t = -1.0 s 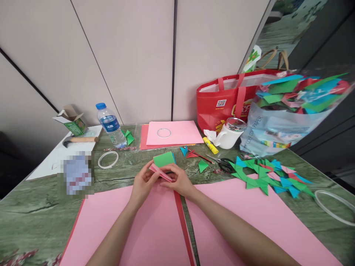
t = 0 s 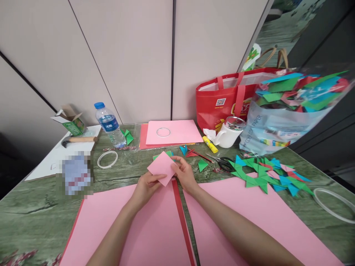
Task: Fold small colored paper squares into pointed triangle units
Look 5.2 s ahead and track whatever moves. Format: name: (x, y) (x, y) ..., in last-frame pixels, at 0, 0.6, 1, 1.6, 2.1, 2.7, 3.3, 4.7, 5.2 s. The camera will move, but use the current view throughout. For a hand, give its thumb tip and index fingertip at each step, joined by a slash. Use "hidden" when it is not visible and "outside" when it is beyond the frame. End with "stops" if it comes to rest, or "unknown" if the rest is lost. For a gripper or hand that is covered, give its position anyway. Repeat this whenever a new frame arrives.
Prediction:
left hand: (162, 182)/(167, 176) (162, 176)/(146, 156) (161, 176)/(160, 166) (160, 173)/(158, 166) stops
right hand: (172, 164)/(171, 159) (163, 178)/(166, 166) (163, 177)/(166, 167) (164, 175)/(165, 168) (163, 175)/(165, 170) (163, 176)/(167, 162) (163, 176)/(164, 170) (166, 178)/(163, 168) (163, 177)/(163, 166)

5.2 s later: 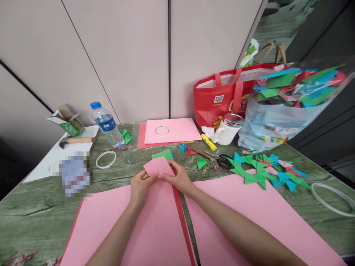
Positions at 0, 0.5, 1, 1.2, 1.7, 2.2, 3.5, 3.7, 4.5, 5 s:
left hand: (158, 174)/(156, 168) (162, 177)/(159, 172) (157, 177)/(157, 166) (152, 172)/(148, 159) (159, 175)/(160, 171) (155, 171)/(154, 166) (161, 175)/(158, 165) (162, 176)/(158, 165) (163, 177)/(159, 165) (163, 176)/(160, 168)
right hand: (162, 177)/(162, 166) (164, 174)/(164, 167) (164, 174)/(163, 166) (165, 173)/(164, 166) (164, 172)/(165, 163) (168, 171)/(162, 171) (164, 172)/(171, 166) (163, 172)/(172, 165) (163, 172)/(170, 171) (163, 172)/(170, 173)

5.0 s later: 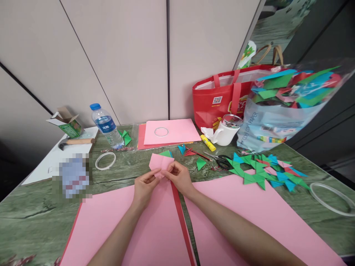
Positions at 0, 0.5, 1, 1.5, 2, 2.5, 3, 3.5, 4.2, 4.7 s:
left hand: (163, 177)/(160, 169) (161, 177)/(159, 170) (156, 177)/(155, 169) (153, 171)/(152, 160) (153, 172)/(152, 163) (160, 176)/(158, 165) (162, 177)/(159, 166) (161, 176)/(159, 168) (161, 176)/(159, 167) (159, 177)/(160, 170)
right hand: (163, 172)/(170, 173) (164, 176)/(169, 165) (172, 164)/(174, 159) (167, 172)/(163, 168) (162, 179)/(158, 175) (162, 173)/(165, 170) (162, 173)/(165, 173) (163, 172)/(165, 173) (163, 172)/(165, 172) (162, 176)/(163, 172)

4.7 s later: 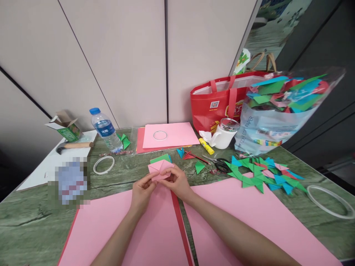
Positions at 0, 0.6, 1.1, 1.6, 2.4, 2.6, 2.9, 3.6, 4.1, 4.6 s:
small pink paper square: (160, 169) (158, 171) (156, 175) (153, 174) (157, 173) stops
left hand: (158, 181)/(159, 173) (152, 180)/(154, 171) (150, 177)/(151, 166) (150, 175)/(150, 168) (159, 181)/(159, 167) stops
right hand: (161, 180)/(162, 175) (168, 175)/(168, 169) (164, 175)/(162, 174) (164, 181)/(157, 177) (161, 179)/(166, 177) stops

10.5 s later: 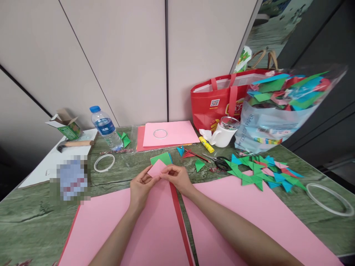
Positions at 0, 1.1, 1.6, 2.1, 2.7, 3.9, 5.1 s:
small pink paper square: (158, 169) (156, 172) (156, 173) (156, 174) (158, 176) (160, 176) (160, 173)
left hand: (159, 177)/(152, 165) (157, 177)/(153, 169) (158, 177)/(155, 172) (155, 174)/(157, 175) (151, 171)/(152, 168) (161, 178)/(162, 177) (159, 176)/(160, 177)
right hand: (161, 176)/(162, 174) (161, 179)/(164, 165) (162, 180)/(160, 168) (161, 178)/(161, 171) (160, 179)/(164, 174) (161, 175)/(164, 175) (162, 174)/(160, 172)

